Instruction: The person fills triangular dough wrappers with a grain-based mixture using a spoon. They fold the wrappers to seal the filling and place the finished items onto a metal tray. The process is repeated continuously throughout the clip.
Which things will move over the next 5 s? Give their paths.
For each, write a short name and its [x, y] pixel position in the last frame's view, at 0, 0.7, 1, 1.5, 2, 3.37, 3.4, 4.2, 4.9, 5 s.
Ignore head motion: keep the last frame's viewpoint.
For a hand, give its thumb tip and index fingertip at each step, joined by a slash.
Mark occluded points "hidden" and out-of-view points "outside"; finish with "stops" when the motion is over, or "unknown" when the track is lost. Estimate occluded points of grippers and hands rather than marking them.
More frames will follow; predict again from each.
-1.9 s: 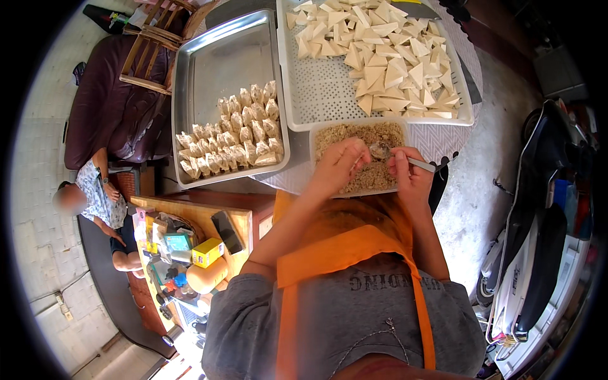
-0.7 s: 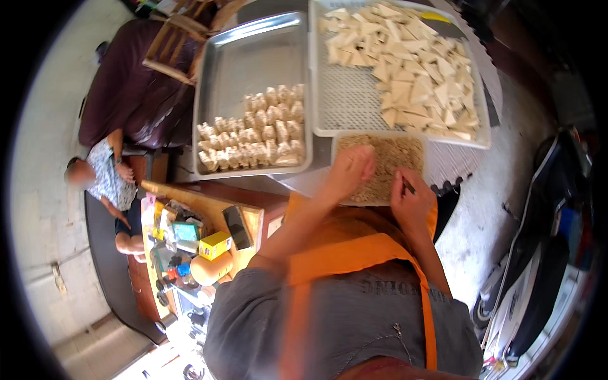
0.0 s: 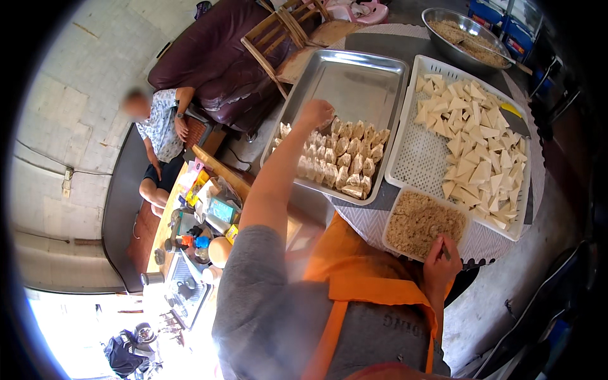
metal spoon: [444, 247] [442, 248] [440, 250] [443, 248] [457, 240] [435, 239] [440, 242] [450, 237] [470, 249] [470, 248]
triangular dough wrapper: hidden hidden hidden [422, 104] [416, 184] [420, 230] [419, 229] [422, 223] [424, 218] [425, 217]
left hand: [331, 115]/[330, 110] [339, 110]/[330, 120] [336, 111]/[332, 106] [422, 119]/[425, 113] [413, 187]/[419, 167] [416, 226]/[434, 218] [414, 225]/[432, 216] [420, 225]/[435, 218] [429, 211]/[435, 212] [429, 215]/[435, 218]
right hand: [442, 240]/[442, 237] [441, 241]/[440, 238] [438, 242]/[439, 240] [442, 240]/[440, 237] [461, 240]/[457, 234] [431, 244]/[430, 237] [435, 243]/[433, 237] [445, 233]/[440, 233] [474, 243]/[465, 245] [474, 244]/[466, 244]

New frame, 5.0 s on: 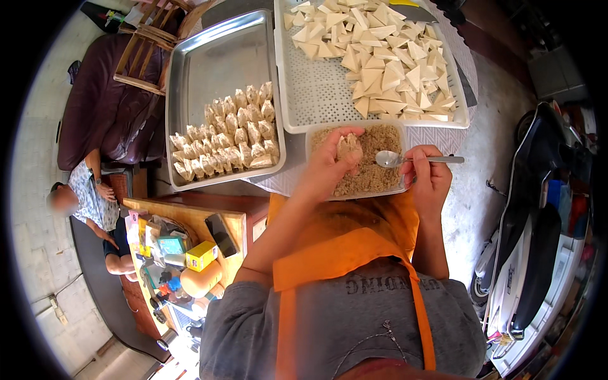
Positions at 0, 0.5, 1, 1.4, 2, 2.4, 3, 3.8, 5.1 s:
metal spoon: [416, 159] [385, 154] [375, 159] [395, 157] [392, 157] [405, 156] [379, 156] [384, 162] [381, 164]
triangular dough wrapper: [349, 148] [350, 158] [349, 144] [355, 155] [346, 158] [342, 160] [341, 157] [323, 151] [191, 100]
left hand: [352, 144]/[361, 144] [336, 129]/[362, 141] [333, 130]/[357, 141] [357, 133]/[358, 164] [347, 134]/[359, 148] [337, 134]/[354, 151] [324, 136]/[354, 145] [325, 128]/[329, 155] [187, 100]/[190, 99]
right hand: [418, 152]/[408, 157] [386, 147]/[379, 151] [370, 155]/[364, 161] [391, 152]/[385, 156] [388, 152]/[382, 157] [408, 151]/[397, 151] [376, 151]/[369, 151] [381, 161]/[379, 162] [377, 161]/[376, 161]

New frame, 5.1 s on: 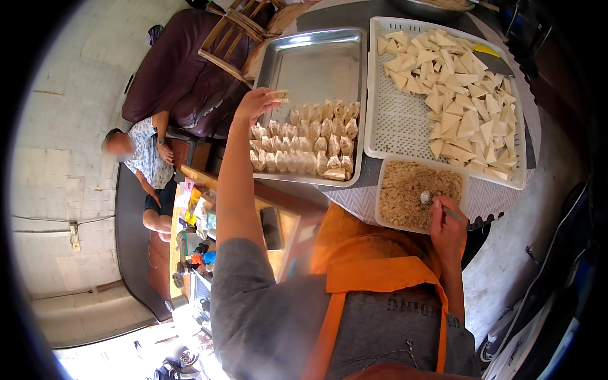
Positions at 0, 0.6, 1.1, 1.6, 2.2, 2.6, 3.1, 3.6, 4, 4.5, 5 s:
metal spoon: [441, 206] [457, 208] [447, 195] [447, 206] [446, 203] [445, 204] [445, 204] [444, 205] [445, 206] [441, 207] [468, 202]
triangular dough wrapper: [279, 96] [404, 168] [399, 179] [411, 184] [416, 197] [410, 194] [406, 193] [409, 194] [408, 198] [413, 191] [413, 191]
left hand: [276, 95]/[279, 94] [412, 180]/[417, 164] [398, 160]/[410, 168] [419, 178]/[423, 185] [420, 178]/[412, 203] [416, 171]/[421, 195] [414, 176]/[414, 196] [414, 179]/[410, 199] [415, 176]/[416, 195] [413, 171]/[420, 179] [420, 187]/[424, 188]
right hand: [439, 202]/[437, 202] [453, 203]/[450, 202] [453, 188]/[442, 192] [444, 198]/[444, 196] [443, 198]/[439, 203] [442, 199]/[438, 204] [442, 200]/[439, 202] [442, 200]/[438, 204] [442, 201]/[439, 203] [436, 203]/[430, 207] [471, 198]/[463, 196]

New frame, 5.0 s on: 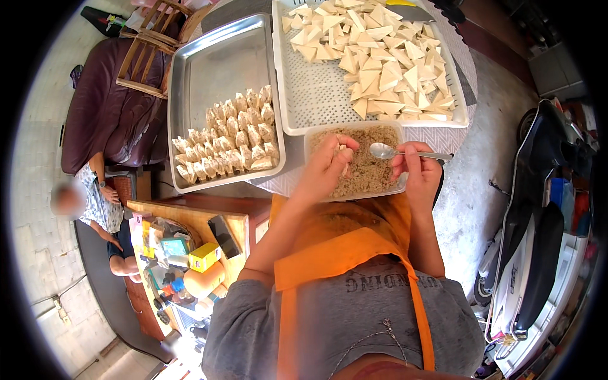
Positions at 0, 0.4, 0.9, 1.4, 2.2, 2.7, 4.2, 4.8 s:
metal spoon: [408, 153] [402, 156] [390, 159] [389, 159] [383, 160] [386, 161] [370, 172] [377, 150]
triangular dough wrapper: [344, 158] [337, 159] [203, 98] [198, 120] hidden hidden [200, 121] [200, 121]
triangular dough wrapper: hidden hidden hidden hidden [289, 27] [310, 95] [344, 159] [326, 154]
left hand: [350, 152]/[355, 151] [329, 132]/[344, 149] [224, 91]/[230, 102] [208, 108]/[208, 110] [295, 36]/[293, 28] [316, 95]/[316, 87] [336, 165]/[355, 137] [327, 158]/[339, 139]
right hand: [409, 148]/[400, 148] [401, 151]/[393, 152] [387, 155]/[384, 160] [385, 154]/[383, 159] [380, 158]/[378, 159] [383, 158]/[380, 160] [361, 168]/[357, 162] [375, 147]/[369, 154]

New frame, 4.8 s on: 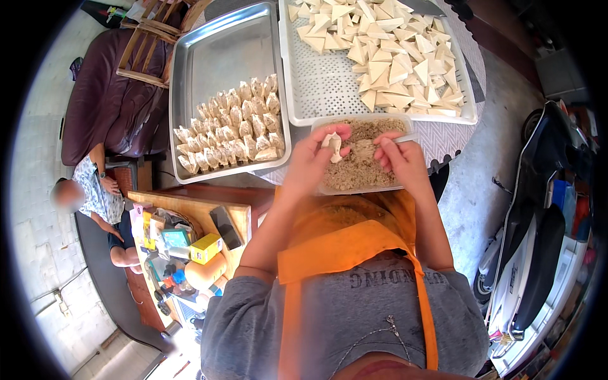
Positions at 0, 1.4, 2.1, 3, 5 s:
metal spoon: [385, 143] [405, 151] [397, 150] [376, 153] [391, 157]
triangular dough wrapper: [333, 146] [349, 144] [347, 146] [341, 140] [193, 111]
left hand: [334, 150]/[347, 131] [352, 144]/[361, 135] [351, 134]/[358, 137] [320, 120]/[352, 131] [197, 103]/[199, 106]
right hand: [383, 141]/[376, 147] [402, 147]/[398, 151] [399, 143]/[389, 144] [378, 146]/[369, 150] [388, 155]/[386, 154]

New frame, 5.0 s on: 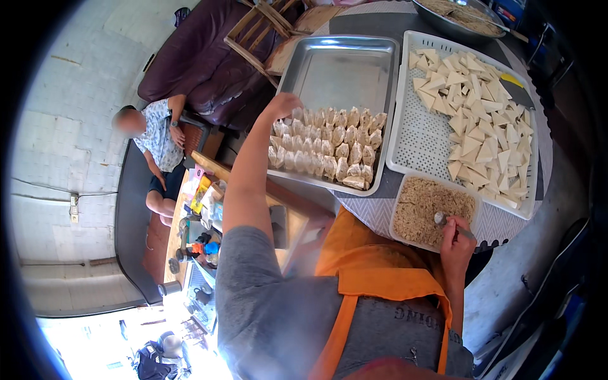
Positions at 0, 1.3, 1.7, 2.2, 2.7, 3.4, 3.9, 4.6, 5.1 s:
metal spoon: [454, 226] [471, 237] [479, 235] [474, 237] [478, 226] [473, 232] [475, 234] [453, 229] [474, 228]
triangular dough wrapper: [294, 110] [444, 199] [430, 209] [432, 214] [428, 211] [431, 221] [430, 219] [427, 213] [426, 202]
left hand: [300, 104]/[300, 108] [439, 185]/[447, 173] [438, 195]/[447, 194] [428, 182]/[447, 204] [427, 181]/[440, 208] [441, 196]/[441, 215] [439, 204]/[438, 218] [423, 187]/[439, 206] [430, 187]/[437, 200]
right hand: [452, 223]/[451, 222] [471, 232]/[466, 230] [481, 231]/[476, 227] [476, 232]/[470, 228] [479, 221]/[472, 217] [474, 227]/[467, 224] [477, 230]/[471, 227] [451, 221]/[449, 219] [478, 224]/[469, 220]

